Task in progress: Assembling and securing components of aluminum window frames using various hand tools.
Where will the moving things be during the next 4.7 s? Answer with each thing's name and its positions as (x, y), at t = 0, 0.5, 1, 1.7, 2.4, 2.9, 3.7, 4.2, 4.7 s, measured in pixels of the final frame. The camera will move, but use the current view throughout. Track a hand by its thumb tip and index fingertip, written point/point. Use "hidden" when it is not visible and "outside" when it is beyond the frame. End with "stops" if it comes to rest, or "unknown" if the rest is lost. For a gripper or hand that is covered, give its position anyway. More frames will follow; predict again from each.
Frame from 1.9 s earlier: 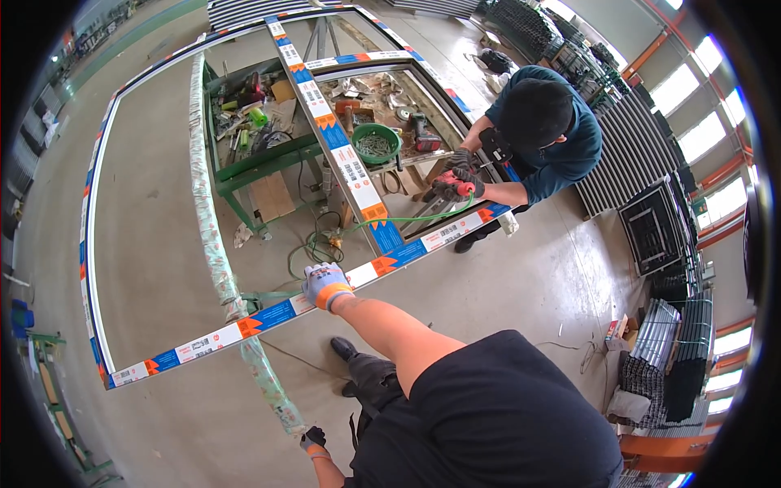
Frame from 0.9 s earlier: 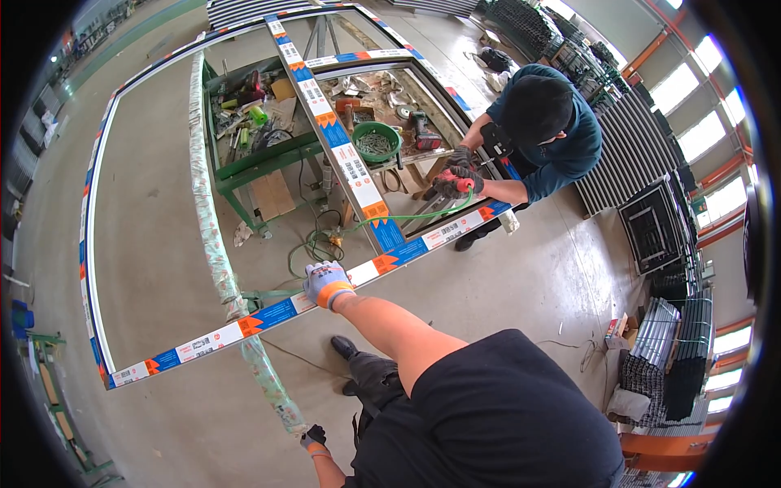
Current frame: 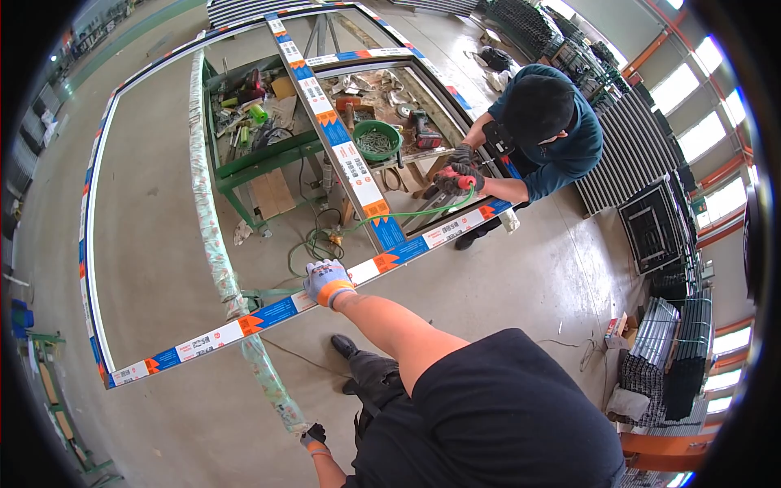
large aluminum window frame with blue-orange tape: (275, 162) (278, 161) (278, 161) (278, 162) (277, 162) (282, 160) (243, 228) (216, 230) (149, 323)
left hand: (311, 440)/(312, 432) (310, 439)/(312, 430) (309, 440)/(312, 434) (299, 426)/(306, 422) (302, 429)/(308, 424) (312, 431)/(313, 428) (338, 462)/(341, 459) (411, 472)/(414, 470) outside

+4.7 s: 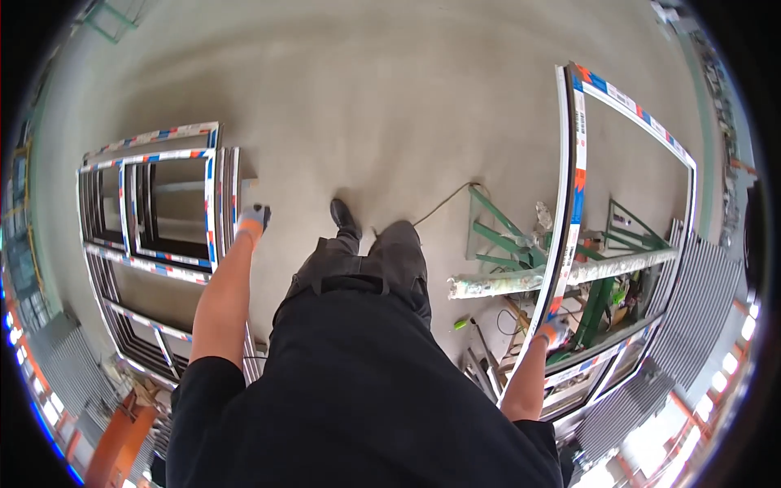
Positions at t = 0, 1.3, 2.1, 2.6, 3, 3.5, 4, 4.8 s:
large aluminum window frame with blue-orange tape: (628, 281) (691, 112) (699, 156) (700, 153) (700, 169) (691, 204) stops
left hand: (266, 208)/(263, 211) outside outside outside (640, 41)/(637, 41) (635, 46)/(630, 43) (660, 96)/(658, 94) (682, 140)/(682, 142)
right hand: (560, 314)/(561, 321) (588, 38)/(593, 47) (630, 62)/(631, 75) (638, 74)/(641, 88) (653, 85)/(653, 91) (665, 104)/(663, 111) (666, 107)/(666, 114) (668, 111)/(668, 115)

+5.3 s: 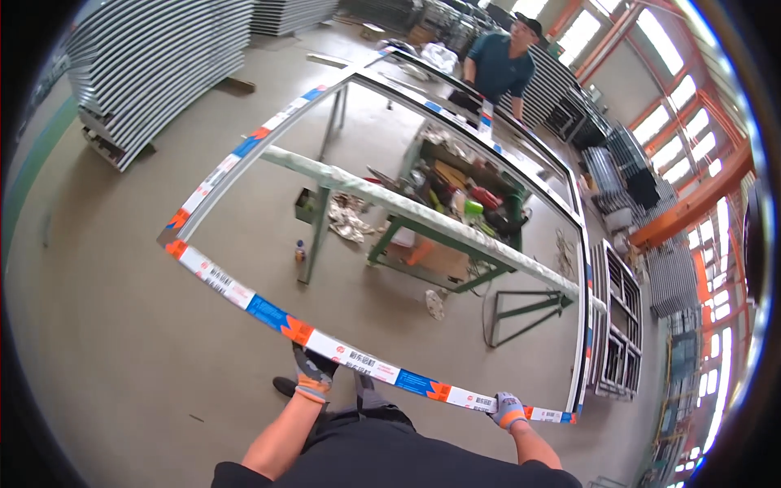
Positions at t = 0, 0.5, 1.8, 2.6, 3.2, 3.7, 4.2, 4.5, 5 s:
large aluminum window frame with blue-orange tape: (421, 201) (283, 55) hidden hidden hidden hidden hidden hidden hidden
left hand: (294, 335)/(315, 332) (163, 190)/(182, 181) unknown
right hand: (487, 412)/(496, 404) (365, 339)/(389, 323) unknown

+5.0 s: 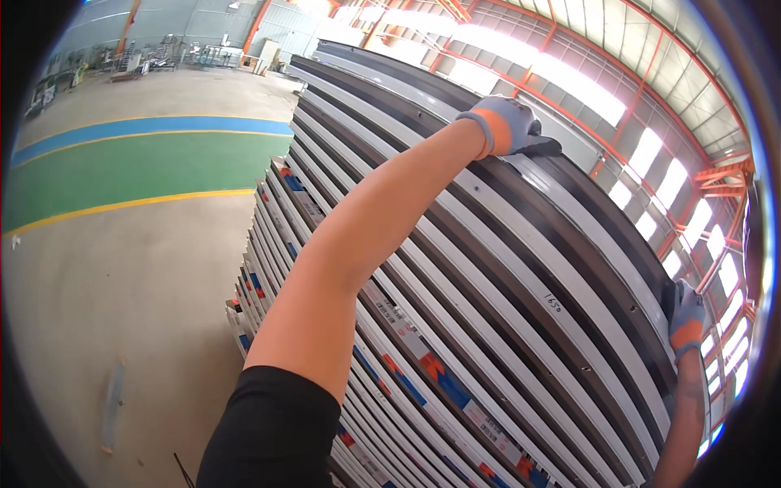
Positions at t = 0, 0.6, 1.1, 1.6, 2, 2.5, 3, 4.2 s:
large aluminum window frame with blue-orange tape: (543, 165) (626, 239) (614, 248) (615, 241) (565, 186) (607, 252) hidden hidden
left hand: (562, 152)/(534, 141) (464, 97)/(465, 89) (438, 76)/(429, 83) (529, 136)/(540, 136) (508, 128)/(504, 123) (470, 99)/(475, 94) unknown
right hand: (685, 297)/(687, 290) (666, 268)/(672, 289) (642, 254)/(649, 277) (688, 347)/(691, 356) (684, 302)/(687, 309) (619, 423)/(632, 423) unknown

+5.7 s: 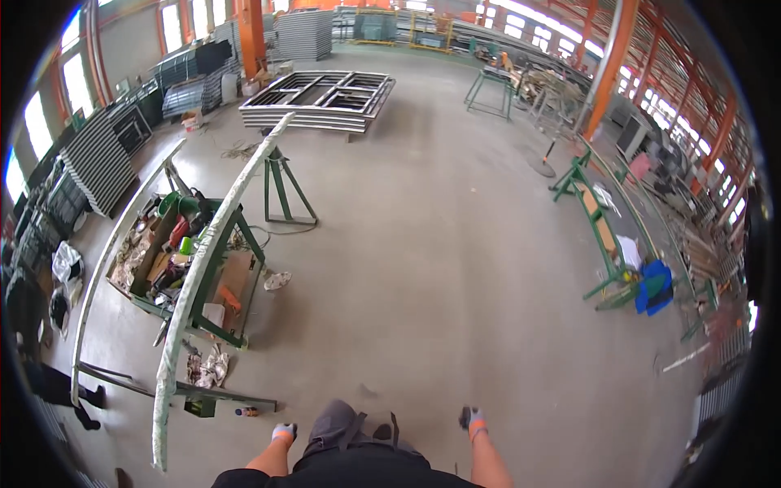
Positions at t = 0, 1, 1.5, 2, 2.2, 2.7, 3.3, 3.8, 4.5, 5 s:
dark aluminum window frame with white-blue-orange tape: (321, 91) (321, 91) (321, 91) (321, 91) (321, 91) (321, 91) (330, 74) (326, 84) (326, 63) (320, 56)
left hand: (294, 427)/(295, 431) (337, 175)/(337, 181) (345, 150)/(343, 153) (361, 100)/(360, 103) (358, 108)/(357, 109) (346, 88)/(348, 90) (362, 82)/(365, 83) (363, 77)/(365, 79) (357, 73)/(350, 74) (357, 68)/(352, 69)
right hand: (463, 408)/(463, 412) (449, 186)/(446, 188) (434, 131)/(430, 135) (435, 124)/(431, 126) (427, 100)/(425, 101) (386, 75)/(388, 77) (363, 80)/(361, 81) (364, 84)/(362, 86) (364, 69)/(363, 72) (364, 64)/(360, 67)

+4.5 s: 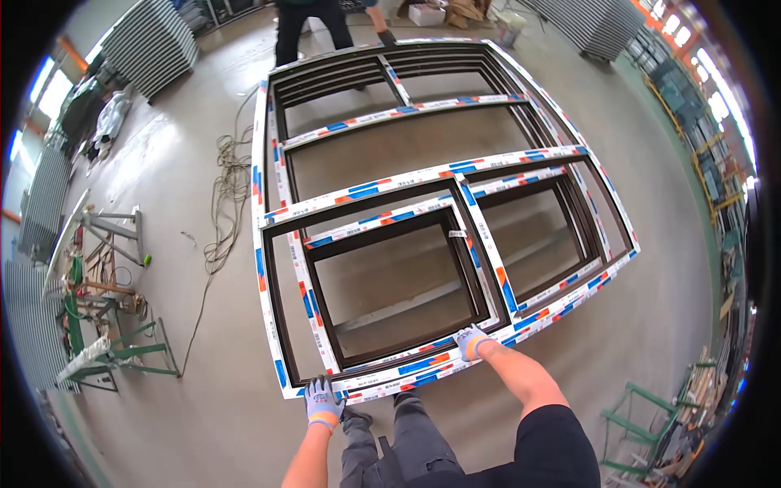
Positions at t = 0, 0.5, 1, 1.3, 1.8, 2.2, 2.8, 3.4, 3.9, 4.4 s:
dark aluminum window frame with white-blue-orange tape: (421, 165) (352, 154) (236, 191) (138, 229) (83, 266) (59, 289) (44, 312) (42, 321) (43, 328) (48, 329)
left hand: (344, 398)/(326, 374) (298, 428)/(281, 412) (193, 448)/(181, 438) (136, 448)/(127, 440) (92, 426)/(86, 418) (72, 415)/(67, 409) (64, 412)/(60, 408) unknown
right hand: (466, 351)/(461, 342) (431, 390)/(424, 366) (312, 447)/(305, 424) (206, 470)/(202, 453) (122, 439)/(121, 425) (89, 424)/(89, 416) (69, 419)/(70, 413) (57, 406)/(58, 401) stops

